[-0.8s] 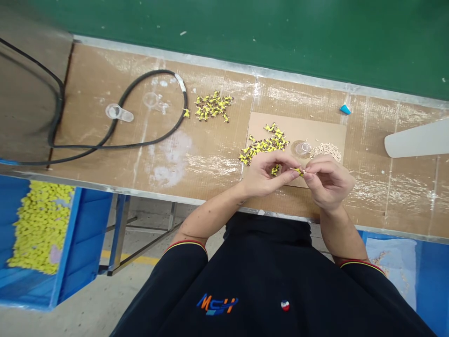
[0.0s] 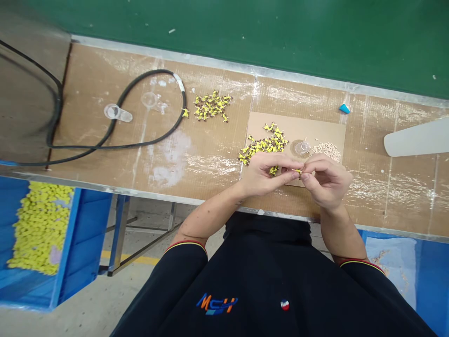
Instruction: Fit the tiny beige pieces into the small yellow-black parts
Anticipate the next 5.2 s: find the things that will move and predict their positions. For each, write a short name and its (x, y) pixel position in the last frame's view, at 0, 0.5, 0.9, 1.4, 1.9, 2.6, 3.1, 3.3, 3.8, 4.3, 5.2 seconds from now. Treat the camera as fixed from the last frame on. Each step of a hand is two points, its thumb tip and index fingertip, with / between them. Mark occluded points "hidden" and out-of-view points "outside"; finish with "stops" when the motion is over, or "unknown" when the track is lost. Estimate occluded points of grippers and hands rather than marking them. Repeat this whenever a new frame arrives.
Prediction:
small yellow-black part: (299, 172) (298, 173) (296, 171) hidden hidden (290, 156) (299, 167) (300, 167) (293, 158) (286, 150) (299, 163)
tiny beige piece: hidden hidden hidden (318, 146) (311, 145) (317, 150) (303, 165) hidden hidden hidden hidden
tiny beige piece: hidden hidden hidden hidden hidden hidden hidden hidden (313, 145) (308, 146) (304, 160)
left hand: (299, 178)/(308, 170) (299, 178)/(310, 173) (297, 175)/(305, 170) (281, 144)/(282, 136) (285, 146)/(288, 141) (294, 154)/(296, 148) (299, 167)/(303, 164) (300, 168)/(303, 167) (281, 147)/(283, 140) (285, 151)/(288, 141) (299, 165)/(301, 162)
right hand: (298, 173)/(301, 178) (296, 174)/(299, 178) (296, 172)/(297, 177) (321, 147)/(316, 152) (314, 144)/(310, 147) (317, 149)/(317, 152) (301, 167)/(302, 167) (301, 169)/(300, 169) (315, 145)/(314, 149) (310, 146)/(308, 150) (305, 162)/(303, 163)

